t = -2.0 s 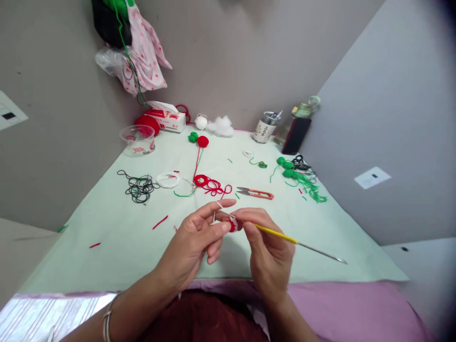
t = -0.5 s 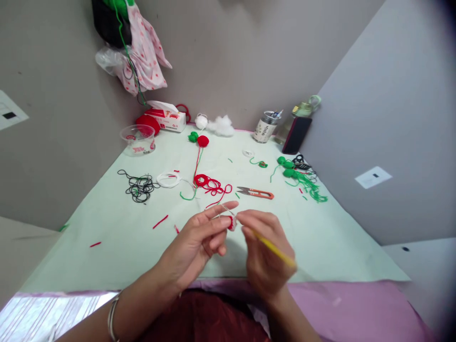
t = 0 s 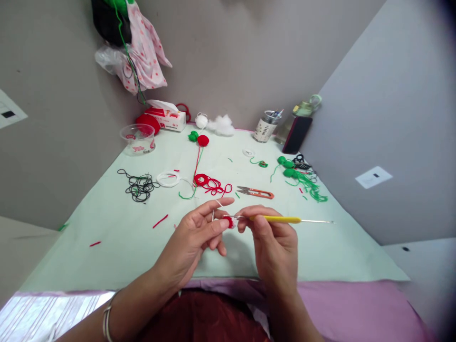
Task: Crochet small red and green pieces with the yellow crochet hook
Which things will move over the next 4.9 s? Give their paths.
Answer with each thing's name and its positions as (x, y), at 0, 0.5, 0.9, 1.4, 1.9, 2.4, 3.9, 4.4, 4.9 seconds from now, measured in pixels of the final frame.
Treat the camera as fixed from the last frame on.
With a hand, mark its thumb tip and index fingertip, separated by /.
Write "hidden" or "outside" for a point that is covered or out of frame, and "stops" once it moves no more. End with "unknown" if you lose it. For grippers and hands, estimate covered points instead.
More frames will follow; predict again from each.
yellow crochet hook: (282, 219) (285, 216) (289, 264) (293, 257) (296, 254) (267, 276) (258, 273) (262, 265) (285, 225)
right hand: (254, 215)/(244, 214) (263, 214)/(248, 217) (252, 238)/(237, 234) (253, 235)/(238, 231) (253, 235)/(240, 232) (244, 236)/(230, 229) (241, 235)/(230, 227) (243, 229)/(231, 222) (254, 219)/(241, 218)

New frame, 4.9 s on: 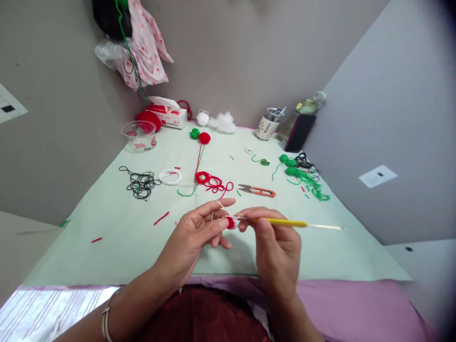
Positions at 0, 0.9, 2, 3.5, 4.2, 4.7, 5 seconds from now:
yellow crochet hook: (286, 223) (280, 235) (254, 266) (286, 223) (280, 214) (281, 272) (246, 278)
loose white yarn: (170, 177) (173, 178) (174, 178) (178, 180) stops
right hand: (255, 217)/(242, 216) (241, 223)/(231, 220) (235, 233)/(225, 224) (261, 217)/(247, 219) (263, 212)/(249, 216) (246, 243)/(233, 233) (231, 239)/(223, 227)

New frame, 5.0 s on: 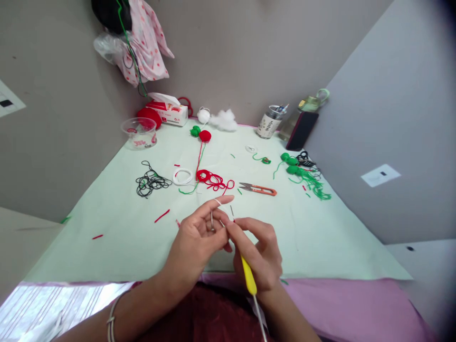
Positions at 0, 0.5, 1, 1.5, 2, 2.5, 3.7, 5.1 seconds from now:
yellow crochet hook: (249, 276) (285, 227) (291, 219) (284, 215) (297, 234) (256, 271) (281, 212) (284, 280)
left hand: (241, 220)/(235, 197) (240, 219)/(242, 203) (235, 216)/(237, 201) (240, 217)/(240, 204) (233, 216)/(236, 203) (241, 221)/(234, 196) (239, 219)/(239, 201) (224, 219)/(234, 205)
right hand: (233, 237)/(226, 225) (251, 215)/(240, 215) (261, 214)/(249, 213) (261, 211)/(250, 213) (262, 224)/(248, 222) (237, 236)/(227, 225) (264, 211)/(249, 214) (247, 243)/(232, 237)

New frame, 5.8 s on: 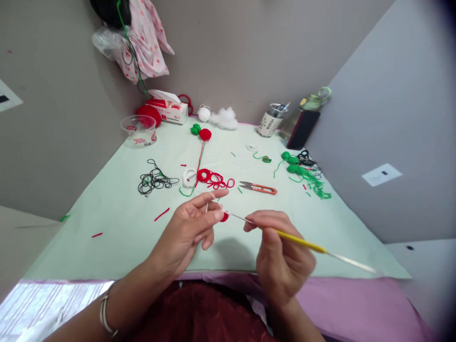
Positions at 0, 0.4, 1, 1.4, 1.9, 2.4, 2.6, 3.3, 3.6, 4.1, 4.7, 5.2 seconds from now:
yellow crochet hook: (298, 241) (271, 250) (283, 228) (281, 215) (279, 226) (273, 237) (281, 243) (257, 210) (264, 207) (270, 219) (350, 235) (313, 233)
small red and white crochet piece: (224, 216) (233, 221) (237, 225) (236, 227) (235, 220) (234, 226) (235, 224) (215, 217) (222, 213) (213, 219) (358, 294) (310, 278)
loose white yarn: (190, 178) (189, 178) (190, 177) (190, 180) (190, 179) (189, 178) (187, 178) (176, 178) (179, 178) (179, 177) (189, 178) (189, 178)
left hand: (236, 215)/(235, 194) (241, 217)/(237, 195) (243, 220)/(240, 196) (241, 221)/(241, 200) (241, 215)/(235, 193) (244, 218)/(239, 198) (238, 216)/(239, 203) (182, 217)/(195, 202) (195, 220)/(200, 193) (209, 208)/(201, 174) (189, 143)/(187, 146) (208, 158)/(207, 152)
right hand: (259, 226)/(245, 222) (242, 226)/(231, 220) (249, 218)/(239, 218) (262, 211)/(249, 215) (247, 218)/(236, 216) (240, 220)/(230, 216) (247, 220)/(238, 216) (231, 202)/(225, 202) (242, 199)/(233, 200) (236, 211)/(224, 212) (338, 250)/(326, 260) (311, 252)/(304, 263)

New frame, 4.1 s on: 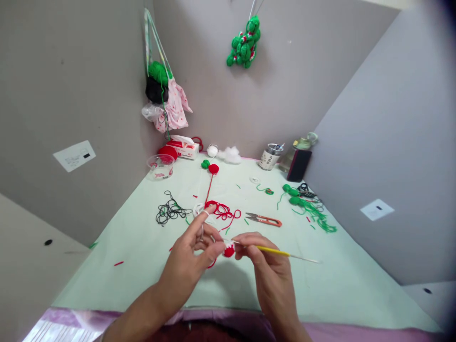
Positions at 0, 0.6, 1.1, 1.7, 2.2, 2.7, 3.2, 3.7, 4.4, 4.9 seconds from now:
yellow crochet hook: (274, 251) (343, 269) (313, 266) (308, 271) (288, 262) (240, 249) (251, 251) (264, 249) (280, 255) (291, 257)
small red and white crochet piece: (229, 250) (357, 326) (315, 311) (309, 318) (288, 298) (237, 289) (248, 294) (251, 274) (251, 270) (257, 267)
small green yarn ball: (205, 164) (205, 164) (205, 164) (207, 165) (202, 176) (201, 178) (202, 179) (201, 181) (202, 187) (202, 187)
left hand: (226, 239)/(216, 209) (206, 182)/(204, 184) (218, 192)/(217, 186) (200, 214)/(197, 221) (189, 210)/(188, 219) (227, 247)/(226, 257) (231, 242)/(239, 239) (238, 235)/(243, 236) (245, 242)/(245, 226) (243, 241)/(242, 226)
right hand: (247, 243)/(237, 244) (333, 282)/(329, 294) (312, 283)/(309, 297) (305, 279)/(302, 291) (284, 266)/(278, 279) (229, 259)/(222, 262) (236, 262)/(235, 268) (248, 254)/(245, 258) (255, 253)/(251, 253) (261, 252)/(259, 251)

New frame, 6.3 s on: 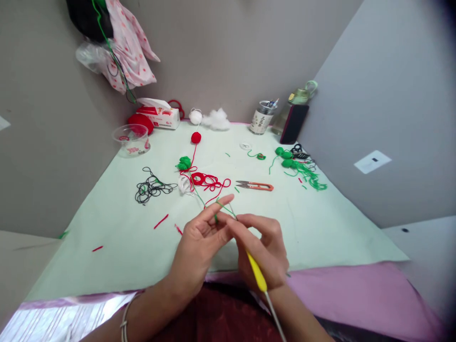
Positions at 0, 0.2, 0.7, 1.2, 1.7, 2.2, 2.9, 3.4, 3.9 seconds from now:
yellow crochet hook: (257, 272) (295, 234) (279, 214) (297, 220) (303, 230) (296, 279) (291, 275) (269, 234) (266, 222)
small red and white crochet piece: (222, 226) (220, 224) (232, 229) (231, 229) (231, 229) (228, 227) (229, 227) (228, 223) (236, 235)
left hand: (238, 219)/(233, 195) (234, 216)/(234, 202) (238, 225)/(236, 202) (238, 225)/(236, 206) (239, 225)/(238, 207) (235, 224)/(235, 210) (237, 224)/(235, 207) (240, 227)/(228, 195) (222, 217)/(234, 198)
right hand: (241, 227)/(229, 222) (256, 221)/(245, 218) (259, 211)/(248, 215) (268, 219)/(253, 223) (269, 227)/(254, 230) (252, 246)/(235, 241) (245, 244)/(233, 238) (236, 226)/(231, 223) (238, 226)/(240, 225)

